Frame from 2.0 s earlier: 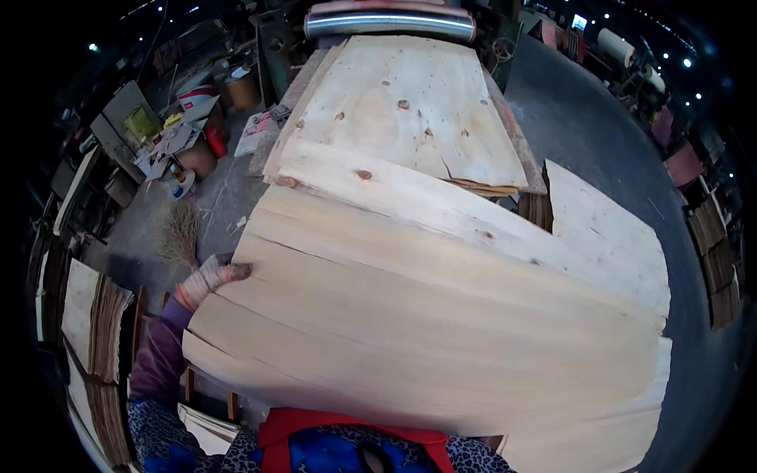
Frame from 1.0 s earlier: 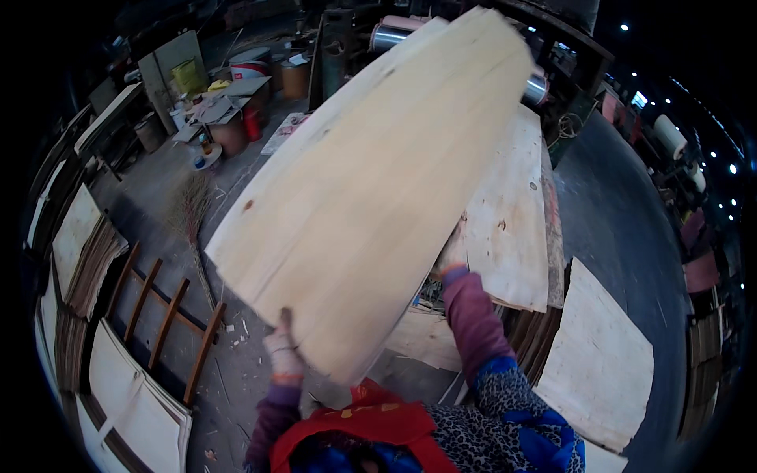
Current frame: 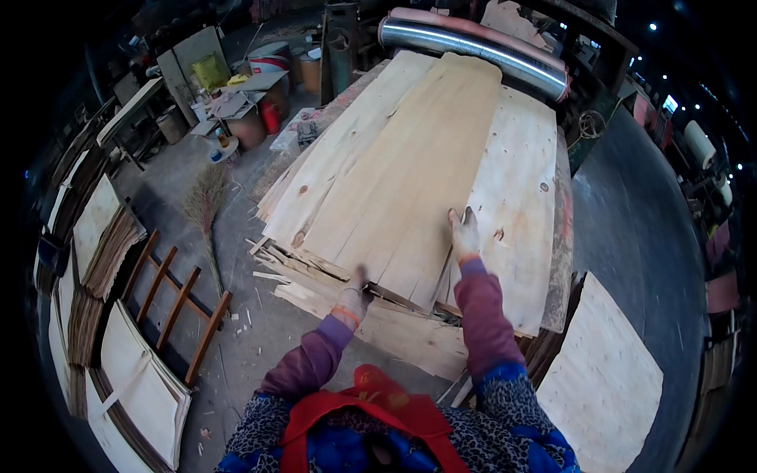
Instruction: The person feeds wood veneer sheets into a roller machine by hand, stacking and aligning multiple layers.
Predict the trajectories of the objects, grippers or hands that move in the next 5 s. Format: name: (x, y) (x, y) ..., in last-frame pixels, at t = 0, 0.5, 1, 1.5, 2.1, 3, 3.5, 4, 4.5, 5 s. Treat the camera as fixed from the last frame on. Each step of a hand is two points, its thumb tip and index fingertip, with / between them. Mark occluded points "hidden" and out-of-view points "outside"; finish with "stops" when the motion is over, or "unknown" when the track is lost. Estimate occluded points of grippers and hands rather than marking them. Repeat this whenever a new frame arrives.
long tan veneer sheets: (396, 171) (375, 166) hidden hidden hidden hidden hidden hidden hidden hidden
pale knotty veneer sheet: hidden hidden (371, 158) (376, 162) (365, 155) (217, 216) (271, 253) (417, 222) (450, 218) (445, 125)
left hand: (359, 264)/(363, 271) (335, 260)/(358, 251) (432, 347)/(450, 323) (313, 255)/(306, 232) (274, 228)/(269, 226) (285, 326)/(286, 330) (260, 321)/(284, 310) (310, 273)/(314, 270) (320, 327)/(327, 310) (301, 152)/(312, 150)
right hand: (451, 213)/(468, 210) (388, 305)/(426, 270) (458, 346)/(474, 342) (426, 285)/(437, 280) (395, 234)/(403, 234) (216, 314)/(222, 284) (349, 333)/(345, 302) (504, 348)/(496, 332) (480, 371)/(475, 356) (504, 249)/(489, 246)

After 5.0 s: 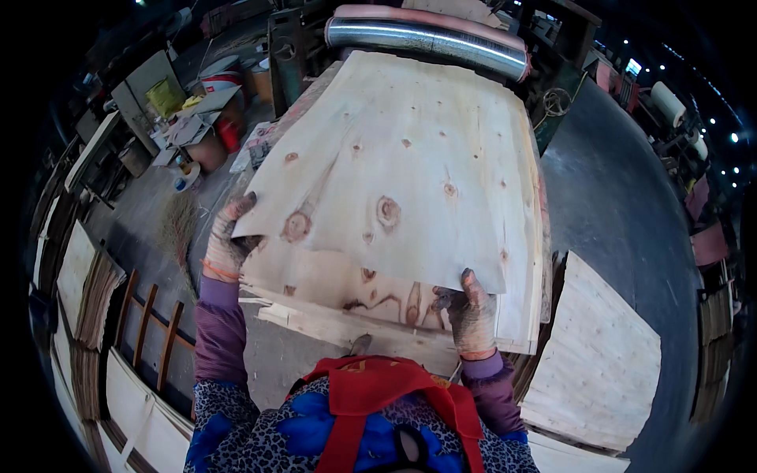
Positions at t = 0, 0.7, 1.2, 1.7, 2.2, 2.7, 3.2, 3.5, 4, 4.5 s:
pale knotty veneer sheet: (390, 148) (382, 91) hidden hidden hidden hidden hidden hidden hidden hidden
knotty veneer sheet with dark streaked end: (408, 296) (408, 296) (408, 296) (420, 193) (419, 161) (256, 189) (220, 181) (343, 126) (400, 137) (383, 82)
left hand: (242, 203)/(255, 194) (312, 112)/(314, 115) (335, 198)/(334, 199) (360, 235)/(354, 232) (342, 219)/(347, 212) (272, 280)/(269, 265) (295, 267)/(300, 259) (288, 254)/(284, 245) (325, 226)/(322, 226) (332, 121)/(333, 123)
right hand: (471, 274)/(456, 269) (443, 145)/(439, 148) (456, 214)/(453, 215) (492, 308)/(497, 303) (515, 285)/(495, 280) (419, 207)/(413, 180) (337, 114)/(325, 99) (460, 208)/(459, 186) (469, 237)/(464, 229) (469, 215)/(458, 213)

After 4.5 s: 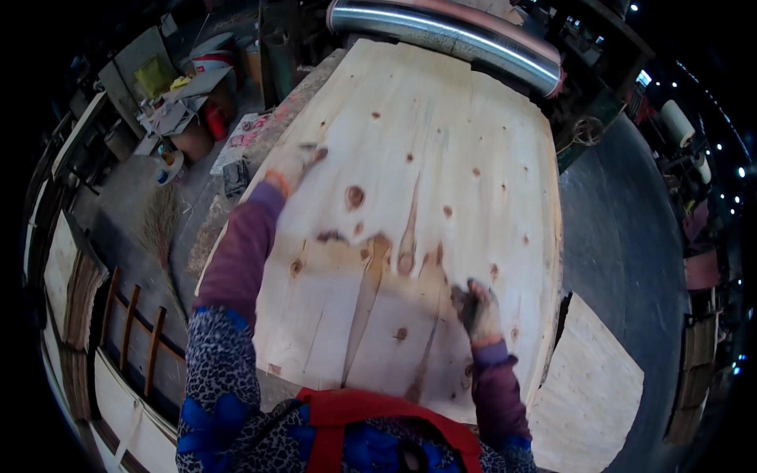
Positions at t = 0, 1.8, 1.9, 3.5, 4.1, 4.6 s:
narrow knotty veneer piece: (307, 296) (316, 242) (317, 242) (354, 116) (396, 93) hidden
narrow veneer strip with large knot: (503, 254) (473, 271) (476, 272) (502, 135) hidden hidden
whitish knotty veneer sheet: hidden (433, 268) (433, 268) (433, 268) (433, 268) (445, 257)
left hand: (324, 153)/(326, 151) (268, 300)/(242, 278) (266, 297)/(241, 276) (271, 145)/(265, 145) (369, 270)/(371, 268) (381, 312)/(381, 312)
right hand: (484, 288)/(472, 285) (521, 362)/(517, 355) (523, 363)/(519, 357) (563, 200)/(561, 200) (552, 361)/(550, 356) (505, 413)/(515, 405)

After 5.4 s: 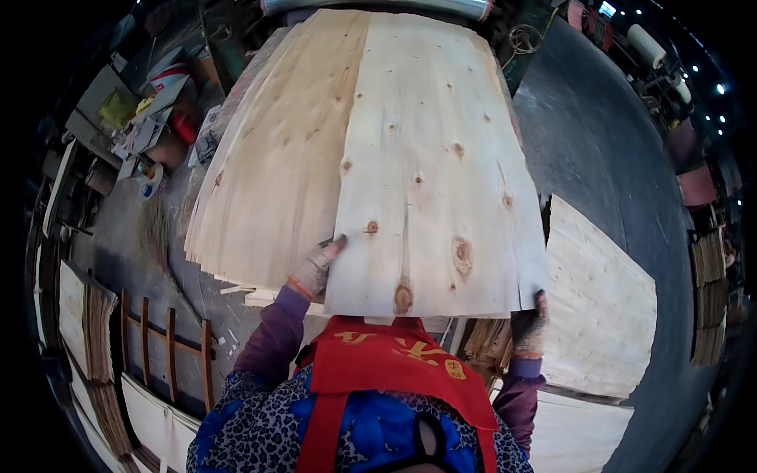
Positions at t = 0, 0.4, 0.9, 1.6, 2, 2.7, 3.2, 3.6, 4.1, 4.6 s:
whitish knotty veneer sheet: (432, 160) (415, 149) (365, 115) (359, 67) (366, 63) hidden hidden hidden hidden hidden
wide tan veneer sheet with split: (290, 154) (290, 154) (290, 154) (290, 154) (290, 154) (383, 148) (384, 153) (371, 147) (361, 132) (357, 87)
left hand: (344, 240)/(353, 241) (338, 231)/(341, 224) (243, 232)/(272, 215) (319, 103)/(329, 100) (348, 101)/(352, 100) (340, 260)/(349, 270) (290, 283)/(317, 298) (261, 275)/(269, 272) (204, 223)/(217, 209) (217, 125)/(235, 136)
right hand: (542, 294)/(535, 282) (510, 285)/(511, 279) (482, 221)/(476, 211) (505, 211)/(495, 202) (541, 318)/(545, 308) (508, 303)/(501, 303) (551, 278)/(534, 293) (546, 291)/(540, 283) (565, 236)/(553, 225) (544, 129)/(529, 139)

